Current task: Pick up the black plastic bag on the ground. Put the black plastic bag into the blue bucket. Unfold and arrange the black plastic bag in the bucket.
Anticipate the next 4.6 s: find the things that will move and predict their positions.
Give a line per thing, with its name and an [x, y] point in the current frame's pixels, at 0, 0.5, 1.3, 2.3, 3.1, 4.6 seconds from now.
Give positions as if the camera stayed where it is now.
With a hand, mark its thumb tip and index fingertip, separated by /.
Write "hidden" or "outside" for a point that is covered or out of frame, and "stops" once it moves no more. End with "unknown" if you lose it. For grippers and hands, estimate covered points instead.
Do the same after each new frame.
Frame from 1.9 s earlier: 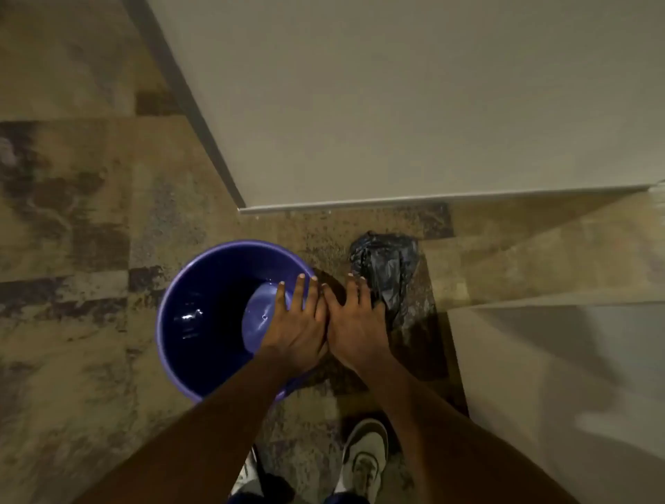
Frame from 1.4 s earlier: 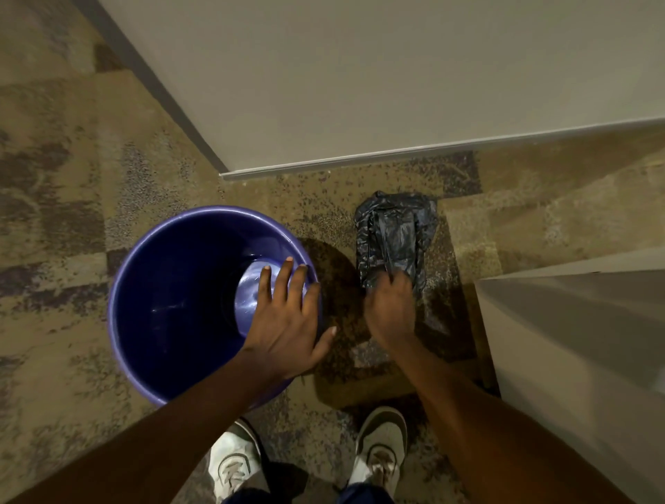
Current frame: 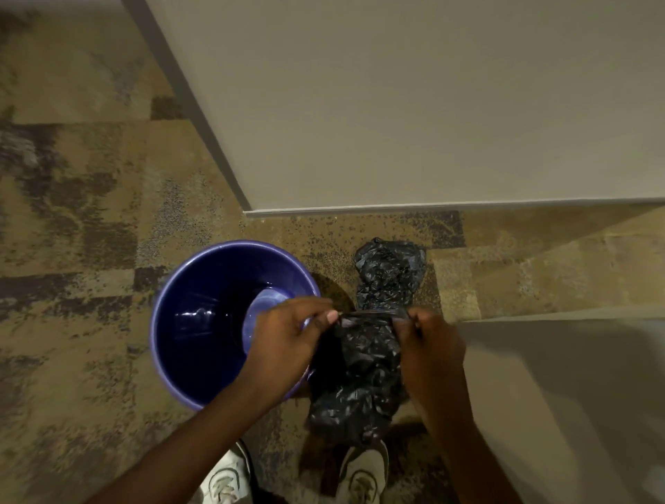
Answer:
black plastic bag: [357, 372] [223, 332] [187, 358] [234, 299] [207, 366] [240, 320]
left hand: [331, 313]/[340, 312] outside/[81, 246] [118, 369]/[97, 362] [147, 299]/[160, 309] [187, 435]/[178, 435] [192, 250]/[184, 266]
right hand: [397, 311]/[397, 336] [267, 223]/[261, 227] [278, 320]/[268, 309] [342, 263]/[324, 261] [255, 331]/[250, 337] [281, 247]/[293, 251]

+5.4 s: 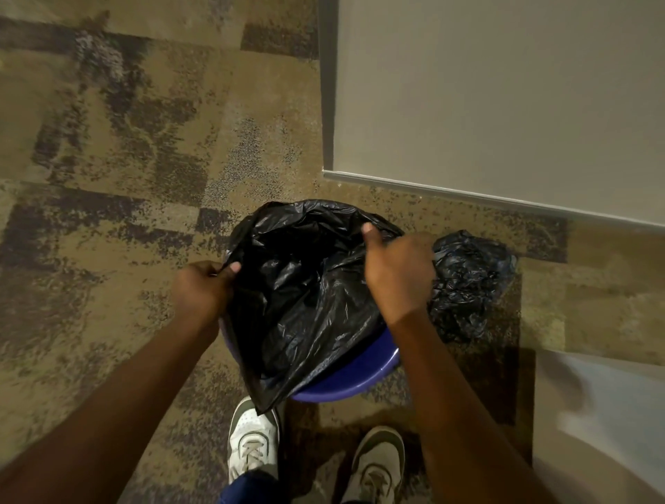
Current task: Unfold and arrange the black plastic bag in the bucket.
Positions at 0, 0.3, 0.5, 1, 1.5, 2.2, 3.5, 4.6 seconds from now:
black plastic bag: [306, 293] [303, 293] [309, 300] [319, 284] [323, 286] [310, 302] [294, 299] [318, 291]
left hand: [235, 262]/[228, 286] [216, 265]/[221, 282] [209, 267]/[218, 283] [214, 251]/[225, 278] [236, 294]/[225, 336] [227, 360]/[226, 350] [242, 226]/[224, 220] [236, 212]/[237, 225]
right hand: [368, 225]/[408, 241] [391, 262]/[404, 252] [412, 307]/[417, 299] [420, 284]/[414, 299] [427, 303]/[435, 316] [375, 390]/[381, 375] [340, 304]/[382, 280] [402, 192]/[404, 209]

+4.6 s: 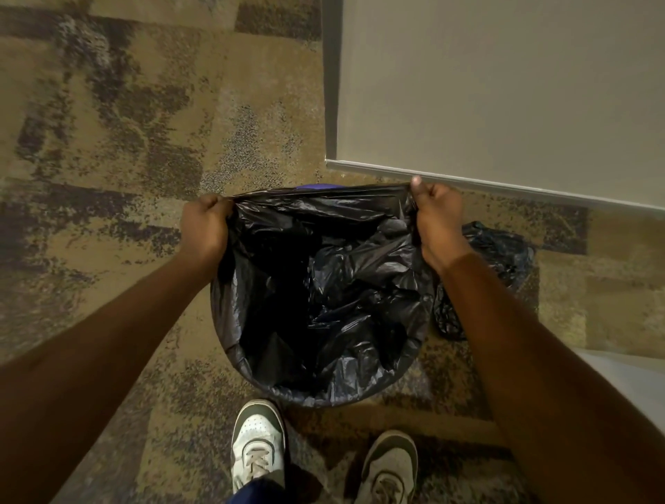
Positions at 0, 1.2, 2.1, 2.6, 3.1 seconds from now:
left hand: [230, 205]/[231, 219] [207, 282]/[236, 295] [271, 319]/[253, 265] [274, 359]/[260, 300] [279, 373]/[263, 310]
right hand: [414, 180]/[417, 199] [443, 273]/[426, 302] [353, 307]/[358, 253] [334, 368]/[368, 307] [345, 340]/[388, 291]

